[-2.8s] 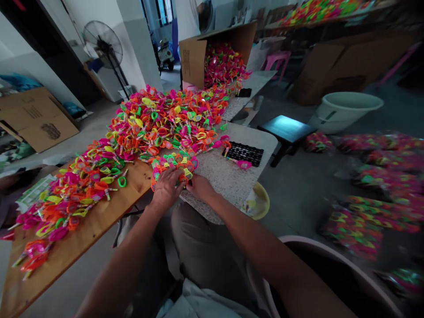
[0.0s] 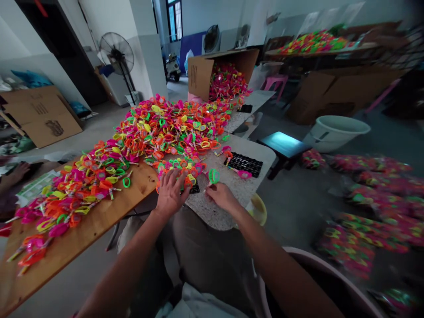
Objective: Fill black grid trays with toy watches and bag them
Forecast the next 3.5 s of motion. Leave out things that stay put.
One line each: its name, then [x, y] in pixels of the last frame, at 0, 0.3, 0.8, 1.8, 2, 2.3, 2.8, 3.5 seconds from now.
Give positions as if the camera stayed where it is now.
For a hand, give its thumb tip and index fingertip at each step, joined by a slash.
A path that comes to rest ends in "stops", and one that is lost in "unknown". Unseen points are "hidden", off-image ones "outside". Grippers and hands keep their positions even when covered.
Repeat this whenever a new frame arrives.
green toy watch: [213, 177] [202, 180] [196, 182] [194, 188] [194, 188] [194, 188] [194, 188] hidden
green toy watch: hidden hidden hidden hidden [183, 147] [224, 148] [207, 181] [199, 185]
left hand: [188, 187]/[188, 173] [191, 187]/[192, 175] [188, 186]/[192, 176] [186, 193]/[189, 182] [186, 193]/[189, 182] [188, 190]/[190, 180] [198, 188]/[200, 176] [198, 190]/[200, 180]
right hand: [207, 188]/[207, 194] [195, 189]/[195, 192] [194, 190]/[194, 192] unknown

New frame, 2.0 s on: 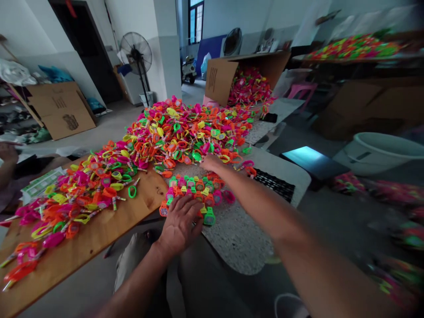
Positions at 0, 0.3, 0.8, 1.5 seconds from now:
green toy watch: [197, 156] [252, 167] [226, 204] [214, 205]
left hand: [201, 219]/[206, 206] [203, 217]/[207, 204] [217, 216]/[220, 201] [217, 218]/[220, 205]
right hand: [201, 163]/[205, 164] [234, 174]/[231, 182] [217, 212]/[217, 217] [214, 213]/[213, 215]

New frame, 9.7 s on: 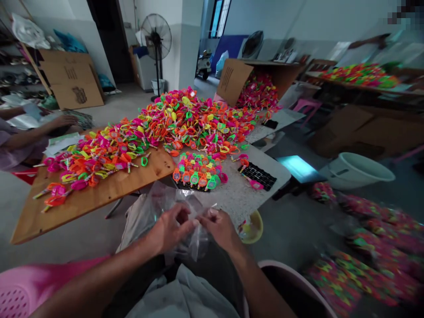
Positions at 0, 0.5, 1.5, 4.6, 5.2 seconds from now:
black grid tray of toy watches: [197, 173] [197, 173] [197, 173] [178, 289] [178, 267]
clear plastic bag: [182, 223] [187, 228] [133, 175] [181, 212] [174, 200]
left hand: [191, 221]/[187, 215] [175, 206]/[172, 211] [123, 186]/[119, 187] unknown
right hand: [197, 216]/[208, 226] [199, 213]/[205, 226] [208, 189]/[206, 181] [203, 240]/[199, 246] [202, 228]/[199, 226]

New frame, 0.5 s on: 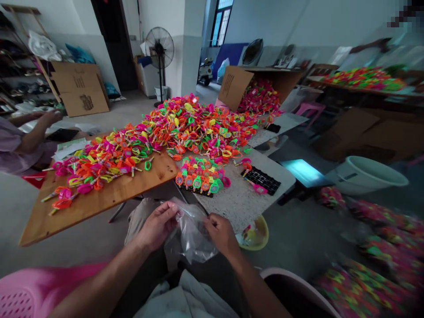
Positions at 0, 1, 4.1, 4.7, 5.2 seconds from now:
black grid tray of toy watches: [200, 177] [201, 177] [182, 294] [182, 272] [184, 268]
clear plastic bag: [191, 232] [139, 178] [185, 216] [178, 204] [178, 204]
left hand: [179, 209]/[176, 215] [129, 189]/[125, 191] unknown
right hand: [202, 218]/[209, 231] [211, 194]/[210, 186] [207, 245]/[203, 251] [205, 232]/[202, 230] [207, 223]/[202, 227]

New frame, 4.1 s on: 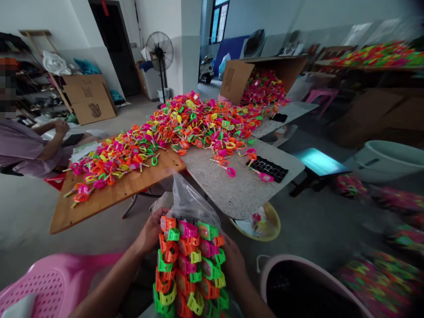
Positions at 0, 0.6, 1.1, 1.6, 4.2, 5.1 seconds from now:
black grid tray of toy watches: [191, 267] [190, 251] [191, 247] [192, 244] [191, 250] [191, 248]
clear plastic bag: [191, 203] [184, 192] [184, 192] [185, 188] [174, 190] [180, 188]
right hand: [213, 227]/[209, 234] [211, 217]/[209, 217] [212, 207]/[208, 212] [218, 219]/[212, 215] unknown

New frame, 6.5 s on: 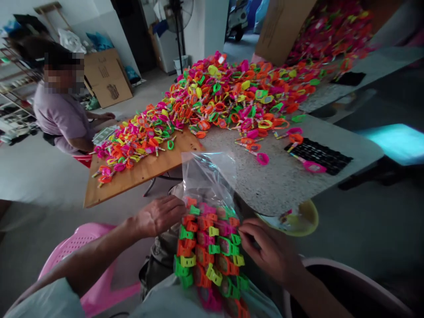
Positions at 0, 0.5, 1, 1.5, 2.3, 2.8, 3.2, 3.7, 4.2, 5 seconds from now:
black grid tray of toy watches: [209, 250] [208, 251] [213, 256] [212, 255] [209, 256] [216, 254] [221, 258] [211, 255] [208, 254] [213, 253]
clear plastic bag: [209, 187] [204, 195] [212, 205] [211, 210] [209, 223] [216, 230] [222, 240] [212, 242] [210, 244] [214, 250]
left hand: [181, 217]/[187, 215] [180, 230]/[185, 234] [183, 246]/[184, 251] [175, 252]/[177, 254] [167, 264]/[173, 269] [178, 272]/[182, 278] [189, 279]/[192, 286] [167, 280]/[172, 287] [165, 278]/[169, 281] [170, 305]/[177, 315]
right hand: [243, 232]/[237, 232] [248, 241]/[242, 243] [254, 268]/[248, 267] [251, 270]/[245, 270] [245, 285]/[243, 296] [255, 286]/[259, 297] [266, 303]/[263, 309] [249, 302]/[247, 311] [245, 301]/[247, 313] outside

